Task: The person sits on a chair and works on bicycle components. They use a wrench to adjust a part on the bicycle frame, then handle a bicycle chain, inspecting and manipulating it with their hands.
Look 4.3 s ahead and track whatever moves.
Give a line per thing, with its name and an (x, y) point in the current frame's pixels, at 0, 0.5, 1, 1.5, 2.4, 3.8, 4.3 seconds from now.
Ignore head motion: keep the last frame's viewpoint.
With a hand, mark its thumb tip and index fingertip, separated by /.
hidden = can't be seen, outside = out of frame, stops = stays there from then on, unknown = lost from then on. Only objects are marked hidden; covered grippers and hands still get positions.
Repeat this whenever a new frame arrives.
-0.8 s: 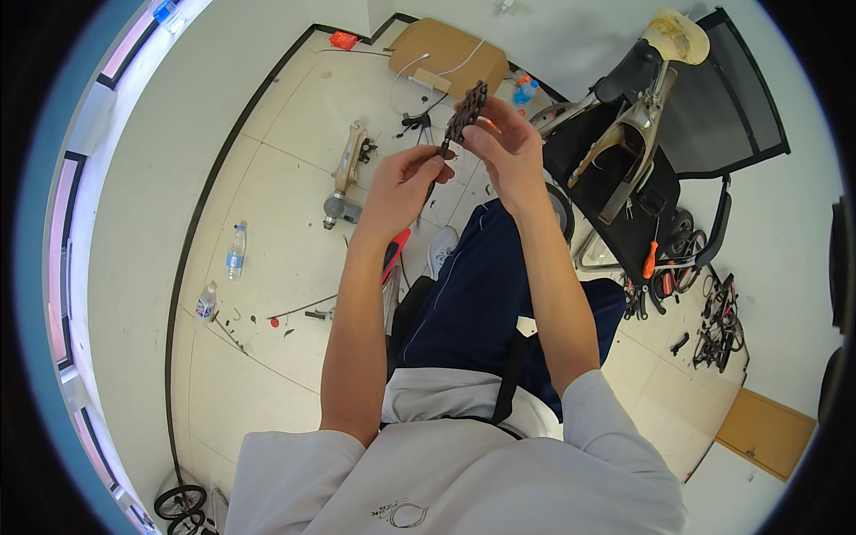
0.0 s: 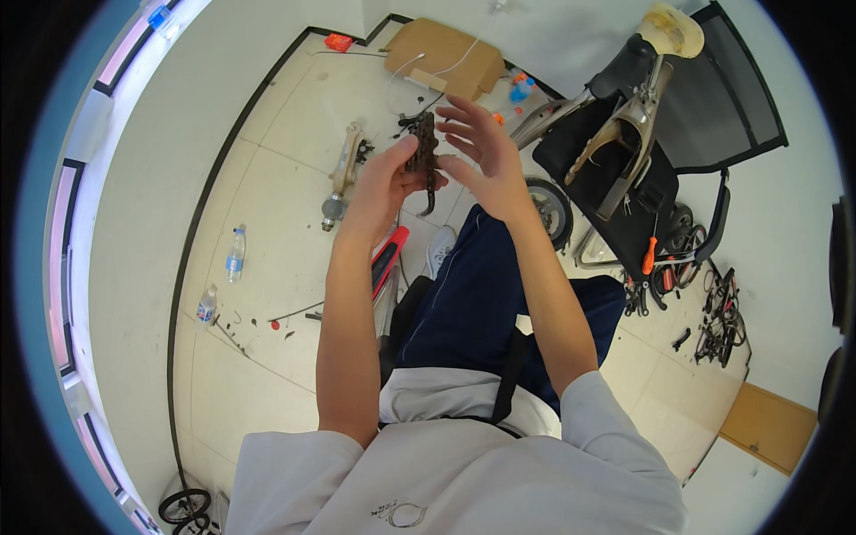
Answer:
coiled dark bicycle chain: (424, 147) (442, 152) (457, 134) (459, 153) (455, 175) (480, 185) (465, 189)
left hand: (410, 136)/(436, 140) (447, 182)/(426, 121) (437, 156)/(428, 140) (438, 167)/(439, 155) (436, 170)/(436, 158) (466, 181)/(464, 169) (454, 183)/(449, 174)
right hand: (443, 156)/(449, 105) (439, 155)/(431, 144) (459, 131)/(453, 120) (468, 146)/(464, 122) (476, 178)/(473, 166) (483, 182)/(486, 168) (469, 182)/(467, 164)

